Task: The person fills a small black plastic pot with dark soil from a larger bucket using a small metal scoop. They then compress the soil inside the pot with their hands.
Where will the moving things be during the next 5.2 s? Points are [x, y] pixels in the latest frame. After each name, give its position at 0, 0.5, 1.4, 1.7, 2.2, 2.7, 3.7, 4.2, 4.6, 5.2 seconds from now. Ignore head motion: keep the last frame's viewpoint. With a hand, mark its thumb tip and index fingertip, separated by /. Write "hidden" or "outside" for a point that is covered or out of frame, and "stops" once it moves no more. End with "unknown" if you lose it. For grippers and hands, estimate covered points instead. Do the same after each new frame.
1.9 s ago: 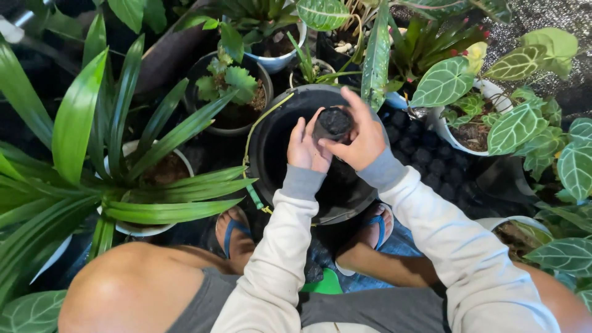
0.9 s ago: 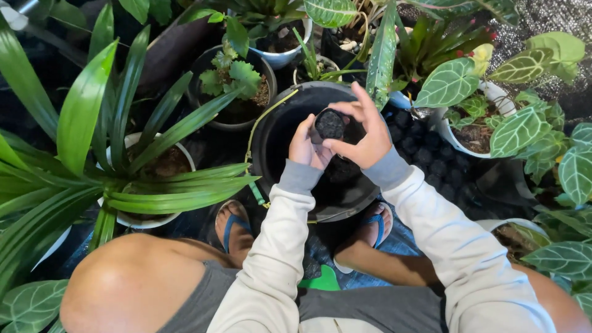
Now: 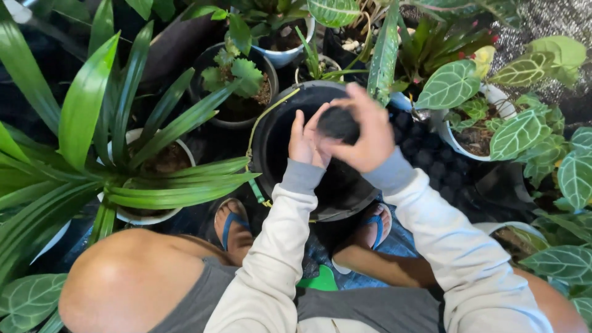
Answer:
small black soil-filled pot: [337, 125] [358, 115] [380, 113] [321, 124] [383, 110] [334, 125] [355, 115] [337, 127] [334, 135] [336, 143]
left hand: [298, 108]/[327, 102] [300, 112]/[326, 106] [294, 111]/[319, 101] [294, 114]/[311, 106] [296, 108]/[320, 97] [314, 121]/[326, 114] [304, 113]/[329, 112] [316, 125]/[331, 101] [315, 125]/[332, 109] [306, 112]/[340, 120]
right hand: [320, 148]/[349, 85] [333, 137]/[397, 73] [342, 134]/[435, 71] [319, 147]/[349, 93] [348, 132]/[397, 81] [328, 148]/[344, 98] [329, 134]/[357, 91] [333, 145]/[347, 91] [334, 156]/[347, 101] [328, 157]/[333, 120]

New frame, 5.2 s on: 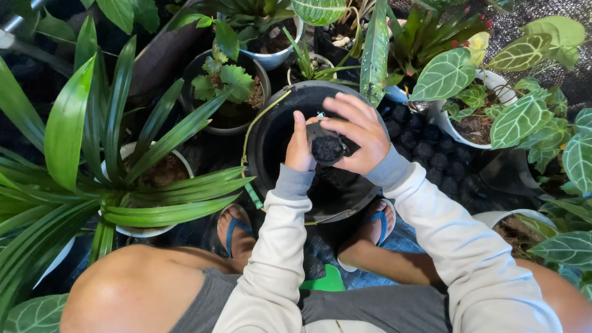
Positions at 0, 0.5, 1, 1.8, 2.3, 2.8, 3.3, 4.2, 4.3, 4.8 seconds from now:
small black soil-filled pot: [326, 145] [325, 144] [323, 141] [328, 130] [328, 139] [334, 135] [327, 144] [329, 140] [328, 141] [328, 149]
left hand: [294, 115]/[329, 121] [297, 111]/[329, 119] [289, 114]/[322, 112] [294, 116]/[317, 101] [285, 116]/[326, 116] [309, 117]/[328, 110] [288, 115]/[333, 124] [307, 116]/[329, 122] [302, 114]/[326, 121] [296, 120]/[322, 124]
right hand: [316, 161]/[319, 122] [318, 164]/[319, 112] [318, 156]/[329, 106] [318, 147]/[330, 107] [318, 155]/[328, 111] [319, 156]/[327, 108] [316, 159]/[320, 118] [314, 164]/[321, 114] [319, 159]/[325, 112] [317, 168]/[317, 127]

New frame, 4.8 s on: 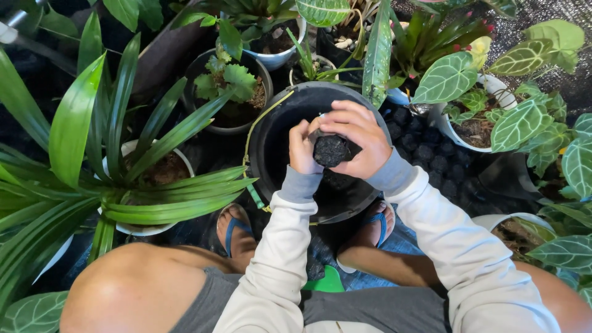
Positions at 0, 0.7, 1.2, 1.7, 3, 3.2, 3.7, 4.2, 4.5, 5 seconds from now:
small black soil-filled pot: [331, 149] [329, 151] [336, 114] [356, 117] [336, 117] [322, 126] [329, 129] [332, 133] [365, 119] [325, 124]
left hand: [298, 120]/[325, 125] [290, 113]/[337, 124] [317, 116]/[326, 102] [294, 121]/[323, 114] [289, 116]/[317, 104] [295, 116]/[307, 105] [304, 113]/[325, 128] [314, 108]/[324, 119] [280, 113]/[323, 108] [276, 116]/[312, 105]
right hand: [320, 168]/[320, 127] [317, 169]/[317, 124] [325, 141]/[351, 88] [330, 131]/[366, 81] [314, 142]/[340, 88] [312, 153]/[351, 92] [318, 146]/[348, 97] [313, 154]/[342, 93] [336, 136]/[414, 73] [310, 147]/[348, 91]

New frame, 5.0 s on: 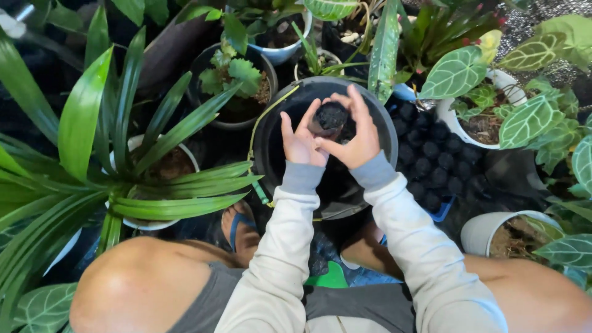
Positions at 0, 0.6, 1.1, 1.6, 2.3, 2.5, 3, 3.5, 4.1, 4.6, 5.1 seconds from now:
small black soil-filled pot: [329, 119] [321, 116] [364, 107] [323, 118] [331, 113] [322, 117] [373, 112] [333, 118] [329, 116] [347, 123] [330, 118]
left hand: [281, 111]/[317, 100] [276, 109]/[308, 96] [282, 110]/[313, 95] [302, 120]/[307, 96] [286, 109]/[315, 92] [305, 121]/[311, 96] [297, 108]/[327, 102] [305, 116]/[317, 101] [299, 114]/[315, 96] [294, 115]/[321, 108] [305, 112]/[319, 100]
right hand: [314, 143]/[353, 85] [320, 147]/[350, 78] [336, 126]/[417, 70] [318, 146]/[349, 84] [320, 144]/[350, 80] [323, 149]/[353, 84] [343, 135]/[432, 74] [317, 138]/[355, 83] [316, 147]/[344, 91] [320, 136]/[349, 98] [324, 138]/[347, 91]

